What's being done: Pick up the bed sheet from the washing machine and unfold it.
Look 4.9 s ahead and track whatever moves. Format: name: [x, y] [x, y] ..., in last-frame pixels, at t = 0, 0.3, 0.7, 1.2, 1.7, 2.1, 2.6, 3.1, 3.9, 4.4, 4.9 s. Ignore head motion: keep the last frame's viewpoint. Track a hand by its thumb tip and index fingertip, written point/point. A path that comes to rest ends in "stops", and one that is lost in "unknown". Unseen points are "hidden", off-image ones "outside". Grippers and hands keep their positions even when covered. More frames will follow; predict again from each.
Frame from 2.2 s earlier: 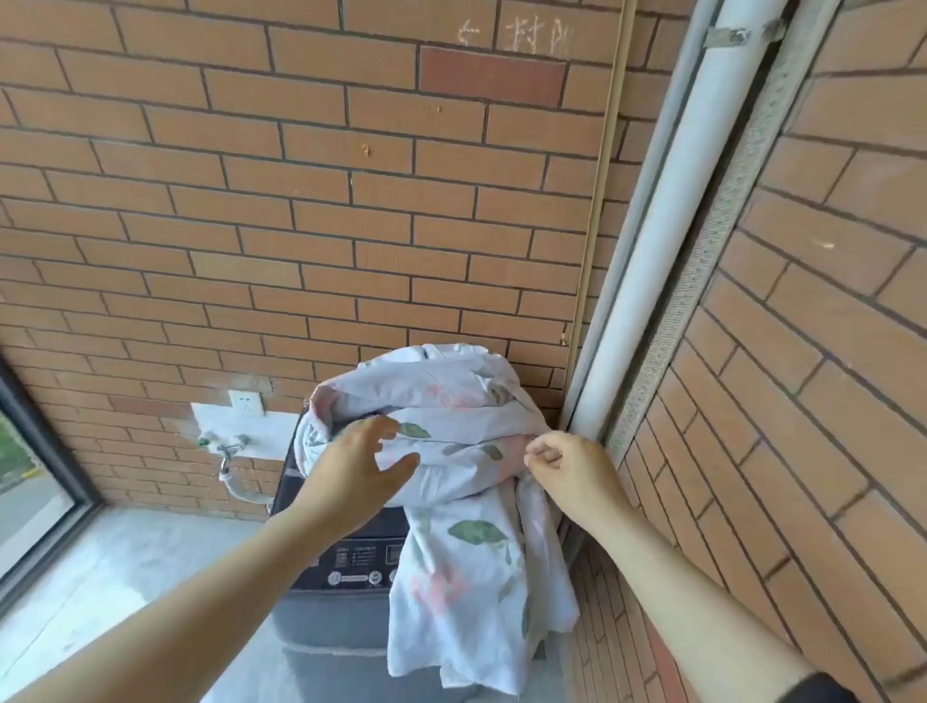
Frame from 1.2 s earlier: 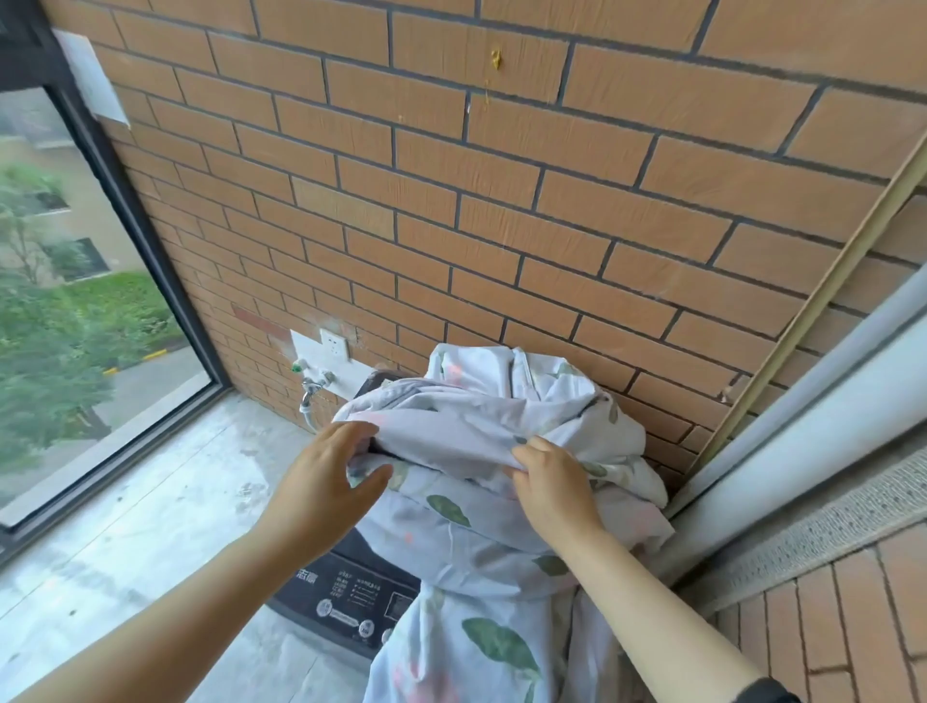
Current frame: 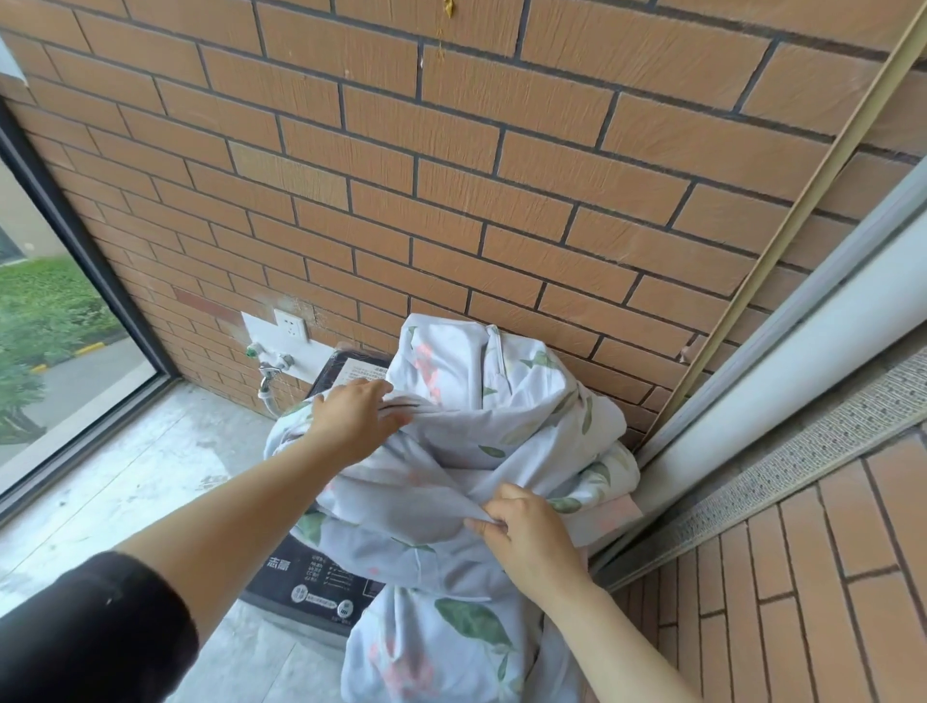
pale floral bed sheet: [456, 493] [453, 493] [454, 477] [461, 482] [446, 507] [421, 542] [391, 569] [401, 556] [373, 536] hidden hidden
left hand: [407, 410]/[388, 395] [388, 435]/[376, 451] [383, 447]/[369, 458] [400, 421]/[405, 423] [440, 410]/[438, 412] [311, 458]/[296, 490] [186, 554]/[217, 547] [144, 497]/[149, 523] [212, 289]/[217, 317] unknown
right hand: [466, 517]/[504, 542] [491, 447]/[488, 450] [505, 371]/[515, 382] [507, 369]/[499, 385] [465, 321]/[455, 345] [425, 379]/[404, 351] [335, 452]/[317, 453] [440, 385]/[447, 392] [719, 181]/[802, 262] unknown

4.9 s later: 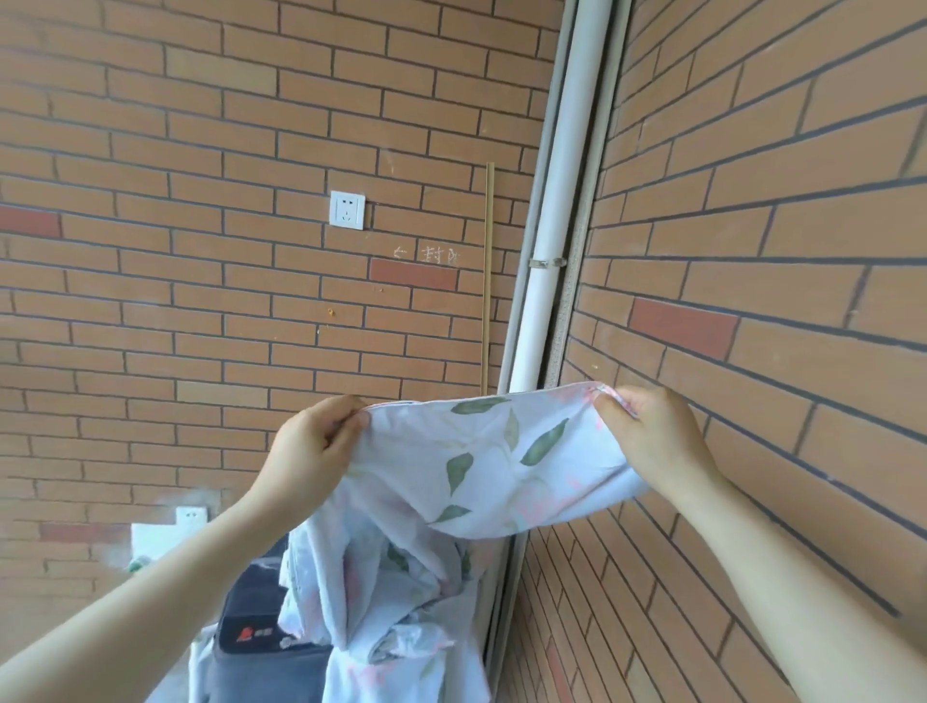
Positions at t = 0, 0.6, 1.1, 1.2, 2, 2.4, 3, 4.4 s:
pale floral bed sheet: [427, 529] [480, 405] [500, 408] [483, 392] [481, 523] outside outside outside
left hand: [358, 417]/[357, 438] outside outside outside [269, 172]/[266, 221] [389, 434]/[398, 480] outside outside
right hand: [602, 396]/[636, 428] outside/[847, 33] [779, 36]/[857, 103] [761, 55]/[861, 109] [654, 245]/[698, 264] [452, 510]/[437, 435] [478, 522]/[517, 525] [415, 655]/outside

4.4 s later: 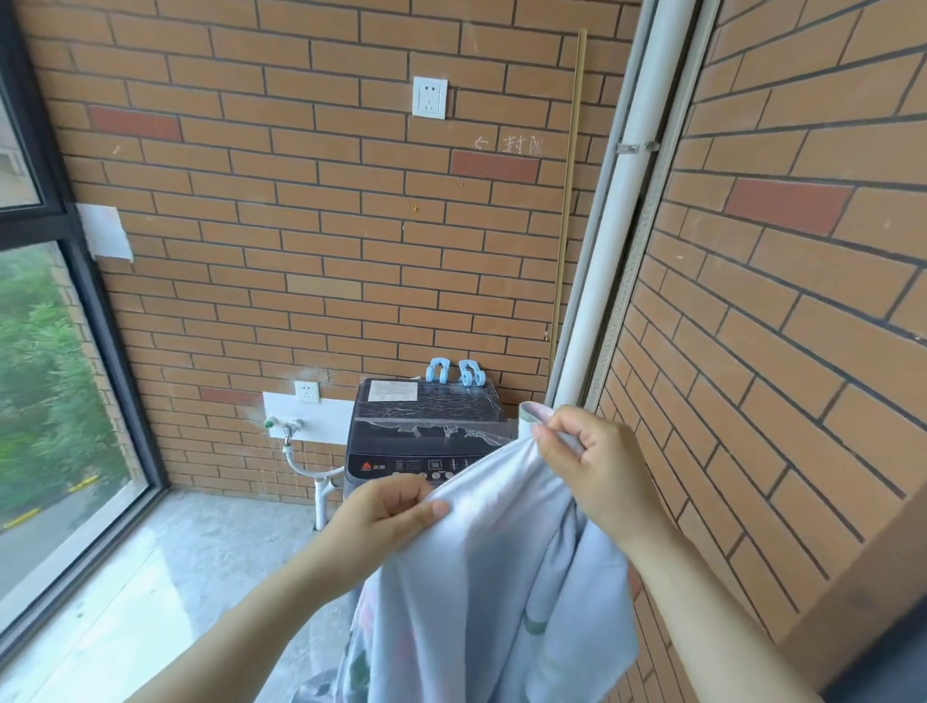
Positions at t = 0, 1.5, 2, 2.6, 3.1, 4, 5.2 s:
pale floral bed sheet: [500, 580] [445, 633] [518, 572] [509, 564] [472, 605] [515, 571] [500, 567]
left hand: [453, 503]/[413, 527] [432, 487]/[425, 504] [421, 543]/[367, 552] [409, 423]/[371, 450] [471, 461]/[471, 474] [454, 504]/[391, 509] [419, 414]/[408, 428]
right hand: [534, 431]/[547, 458] [434, 527]/[415, 491] [603, 391]/[622, 411] [637, 428]/[653, 439] [480, 483]/[469, 414] [582, 420]/[608, 444] [613, 456]/[635, 428]

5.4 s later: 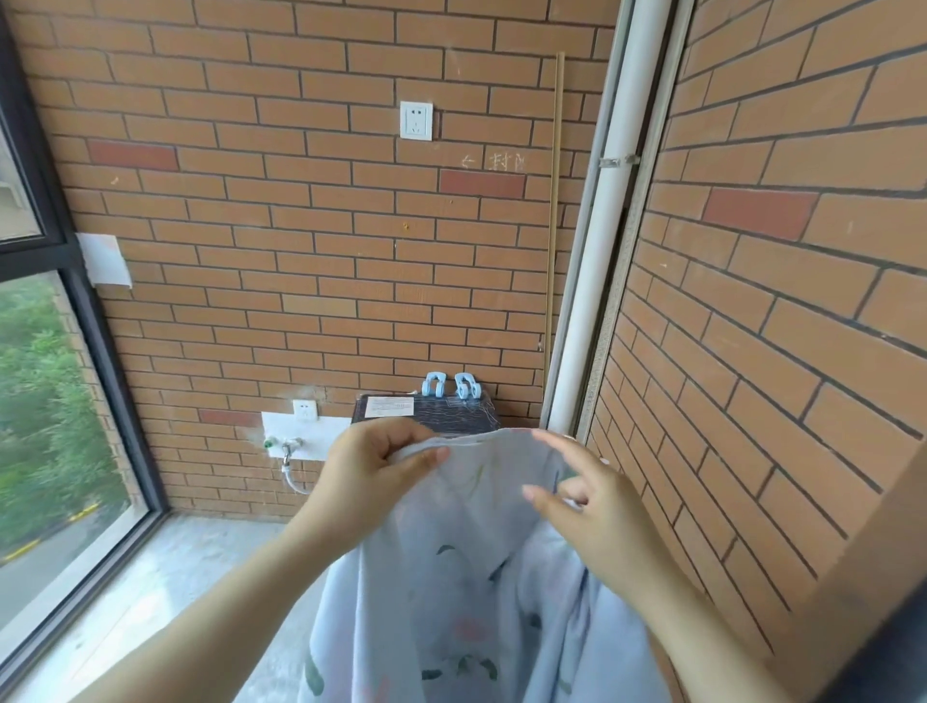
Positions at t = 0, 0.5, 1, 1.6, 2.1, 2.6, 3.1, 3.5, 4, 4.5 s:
pale floral bed sheet: [478, 587] [450, 620] [521, 624] [505, 634] [456, 651] [444, 669] [458, 667] [503, 653] [482, 645] [459, 635]
left hand: [447, 448]/[436, 460] [460, 496]/[437, 500] [467, 618]/[431, 623] [400, 534]/[370, 572] [413, 486]/[381, 515] [453, 510]/[441, 526] [458, 566]/[404, 578] [454, 615]/[424, 627] [401, 535]/[355, 571] [412, 462]/[395, 483]
right hand: [527, 485]/[527, 428] [471, 500]/[491, 520] [548, 460]/[558, 484] [606, 473]/[619, 501] [564, 537]/[573, 509] [453, 533]/[443, 528] [484, 506]/[506, 528] [560, 483]/[570, 507] [598, 484]/[605, 507] [573, 510]/[581, 509]

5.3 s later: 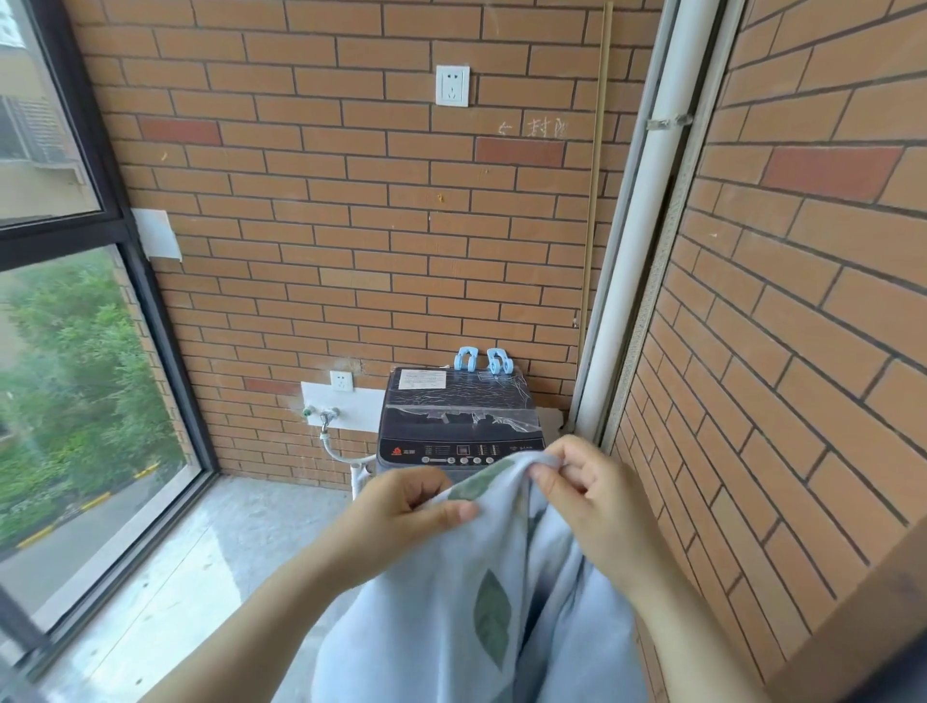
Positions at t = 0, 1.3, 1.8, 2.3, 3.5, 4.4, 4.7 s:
pale floral bed sheet: [485, 602] [444, 595] [457, 588] [477, 580] [502, 555] [465, 596] [452, 593]
left hand: [484, 507]/[425, 519] [468, 450]/[464, 459] [426, 501]/[358, 508] [416, 467]/[383, 476] [394, 452]/[380, 465] [357, 403]/[336, 438] [427, 463]/[430, 449]
right hand: [533, 468]/[547, 488] [482, 473]/[468, 440] [543, 438]/[561, 469] [598, 435]/[611, 467] [556, 423]/[566, 450] [545, 409]/[540, 400] [493, 395]/[480, 400]

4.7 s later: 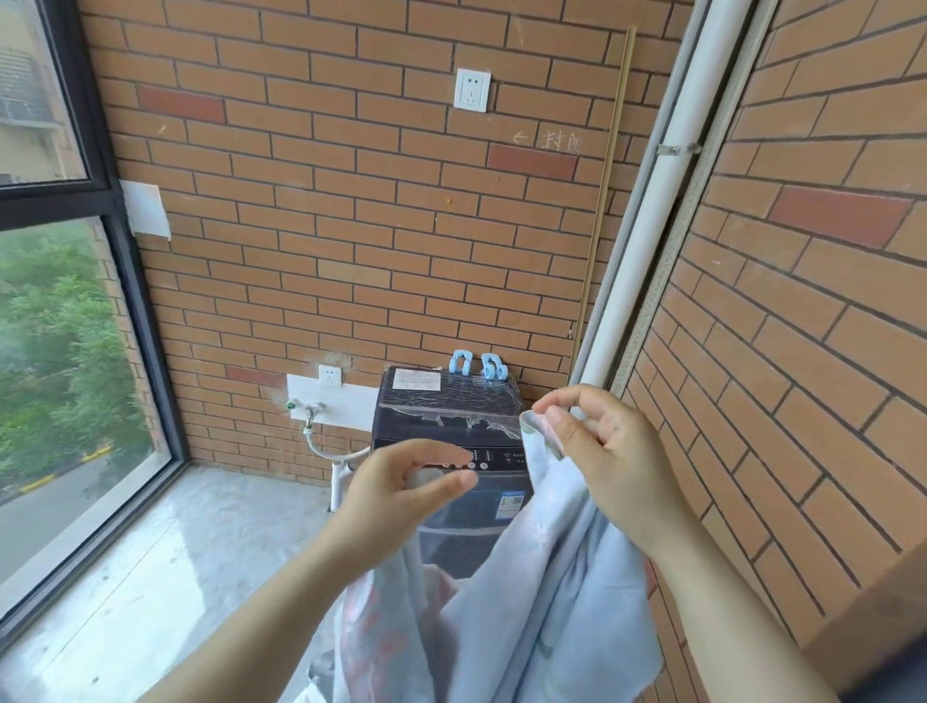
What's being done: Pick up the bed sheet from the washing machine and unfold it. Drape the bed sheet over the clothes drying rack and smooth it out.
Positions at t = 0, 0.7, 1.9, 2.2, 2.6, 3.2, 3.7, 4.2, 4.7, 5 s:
pale floral bed sheet: [507, 609] [444, 580] [475, 633] outside hidden hidden hidden hidden hidden hidden
left hand: [479, 476]/[475, 461] [465, 461]/[429, 488] [385, 573]/[320, 589] outside unknown
right hand: [548, 413]/[535, 416] [481, 374]/[467, 374] [451, 373]/[437, 349] [346, 372]/[334, 321] [34, 352]/[104, 383] unknown

